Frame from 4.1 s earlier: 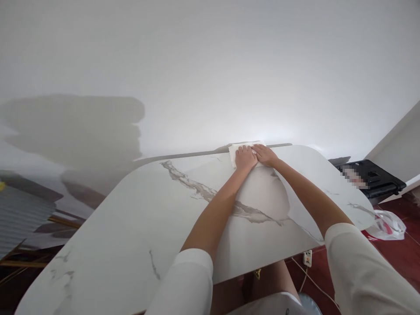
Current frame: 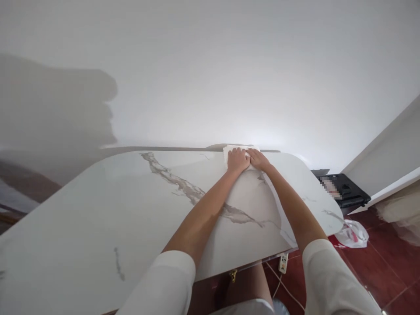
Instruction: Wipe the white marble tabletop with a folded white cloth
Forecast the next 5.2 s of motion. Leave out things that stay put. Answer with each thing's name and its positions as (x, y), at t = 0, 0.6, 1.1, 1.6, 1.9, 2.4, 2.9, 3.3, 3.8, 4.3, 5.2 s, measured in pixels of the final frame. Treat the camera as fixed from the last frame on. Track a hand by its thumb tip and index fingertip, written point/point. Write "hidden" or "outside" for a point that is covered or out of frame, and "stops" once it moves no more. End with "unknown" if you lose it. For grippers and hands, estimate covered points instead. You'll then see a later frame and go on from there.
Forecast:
folded white cloth: (239, 157) (245, 153) (247, 156) (251, 163) (251, 175) (254, 206) (266, 227) (266, 204) (255, 170) (248, 156) (255, 155)
left hand: (247, 155)/(246, 153) (253, 153)/(251, 151) (255, 155)/(253, 152) (257, 164)/(255, 160) (259, 175)/(256, 169) (266, 211)/(258, 196) (284, 235)/(273, 212) (280, 210)/(271, 193) (264, 172)/(259, 166) (256, 157)/(253, 153) (262, 155)/(259, 152)
right hand: (250, 156)/(246, 150) (255, 154)/(250, 149) (257, 156)/(254, 150) (260, 164)/(256, 157) (261, 174)/(257, 166) (266, 207)/(259, 192) (283, 232)/(271, 212) (280, 205)/(271, 192) (265, 171)/(259, 163) (259, 155)/(253, 150) (265, 154)/(260, 149)

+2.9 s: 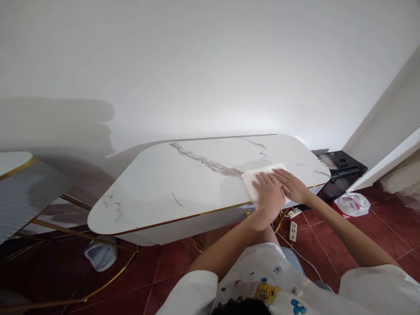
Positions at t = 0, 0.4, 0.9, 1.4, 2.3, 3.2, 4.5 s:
folded white cloth: (265, 184) (265, 172) (255, 149) (249, 141) (254, 139) (261, 152) (281, 177)
left hand: (278, 186)/(270, 174) (276, 173)/(268, 163) (262, 149)/(258, 146) (256, 140)/(253, 137) (261, 138)/(258, 136) (269, 153)/(264, 147) (296, 177)/(286, 166)
right hand: (278, 185)/(268, 174) (276, 171)/(268, 163) (264, 149)/(259, 145) (258, 139)/(253, 136) (263, 138)/(258, 134) (270, 152)/(266, 147) (295, 175)/(286, 167)

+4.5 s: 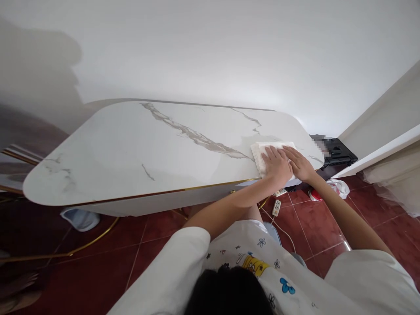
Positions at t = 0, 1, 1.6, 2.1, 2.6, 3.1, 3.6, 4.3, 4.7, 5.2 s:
folded white cloth: (273, 160) (256, 124) (250, 115) (258, 115) (259, 117) (265, 126) (270, 144) (277, 162) (287, 159) (280, 146)
left hand: (288, 162)/(280, 149) (265, 124)/(262, 117) (259, 114)/(257, 110) (268, 114)/(264, 110) (269, 116)/(265, 111) (273, 126)/(269, 120) (281, 144)/(274, 134) (292, 164)/(282, 151) (303, 162)/(296, 150) (291, 147)/(285, 136)
right hand: (288, 160)/(279, 150) (264, 122)/(259, 116) (260, 114)/(255, 110) (269, 115)/(264, 111) (271, 117)/(266, 113) (276, 127)/(270, 121) (281, 143)/(274, 136) (292, 164)/(284, 152) (303, 161)/(293, 151) (292, 144)/(284, 137)

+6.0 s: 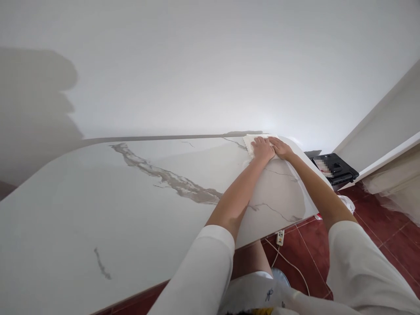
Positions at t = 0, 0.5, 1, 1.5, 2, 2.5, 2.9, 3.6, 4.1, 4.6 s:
folded white cloth: (260, 145) (254, 140) (259, 139) (261, 141) (272, 152) (285, 177) (292, 194) (303, 189) (280, 162) (266, 145)
left hand: (270, 145)/(266, 141) (265, 139)/(261, 136) (269, 139)/(265, 136) (271, 141)/(267, 137) (284, 154)/(278, 147) (300, 178)/(290, 166) (310, 199)/(297, 183) (320, 193)/(307, 178) (294, 164)/(286, 155) (278, 148)/(274, 142)
right hand: (271, 145)/(266, 139) (267, 140)/(262, 134) (271, 139)/(265, 134) (273, 142)/(267, 136) (283, 154)/(277, 147) (299, 176)/(289, 165) (309, 198)/(297, 183) (320, 191)/(306, 178) (292, 162)/(284, 155) (279, 147)/(273, 141)

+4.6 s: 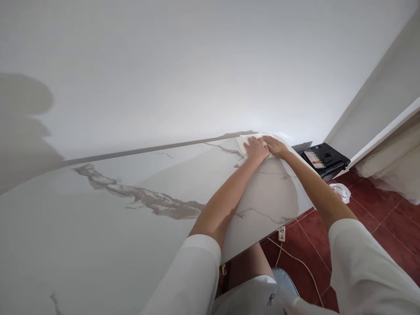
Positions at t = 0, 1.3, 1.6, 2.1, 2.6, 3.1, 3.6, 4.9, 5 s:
folded white cloth: (253, 144) (253, 137) (258, 143) (274, 161) (286, 179) (293, 187) (300, 177) (255, 139) (254, 138)
left hand: (264, 146)/(260, 140) (262, 138)/(259, 135) (269, 144)/(265, 141) (285, 162)/(277, 154) (300, 180)/(289, 168) (313, 189)/(298, 176) (318, 179)/(304, 167) (265, 139)/(262, 135) (264, 138)/(261, 134)
right hand: (266, 144)/(259, 139) (265, 137)/(260, 132) (270, 143)/(264, 138) (284, 160)/(276, 152) (299, 176)/(288, 166) (311, 185)/(297, 175) (316, 175)/(302, 167) (268, 139)/(262, 133) (267, 138)/(261, 132)

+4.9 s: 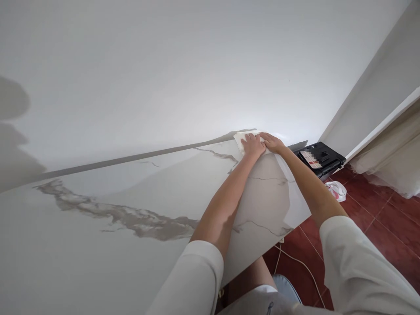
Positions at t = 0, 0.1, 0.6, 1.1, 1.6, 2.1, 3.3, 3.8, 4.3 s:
folded white cloth: (250, 142) (249, 141) (249, 138) (253, 140) (254, 140) (269, 150) outside outside outside
left hand: (261, 142)/(257, 137) (260, 140)/(256, 136) (262, 138)/(255, 133) (265, 140)/(258, 134) (266, 140)/(260, 134) (282, 152)/(274, 144) outside outside outside
right hand: (264, 142)/(257, 135) (263, 140)/(256, 134) (264, 138)/(257, 133) (267, 139)/(261, 134) (269, 140)/(263, 133) (282, 150)/(276, 144) unknown

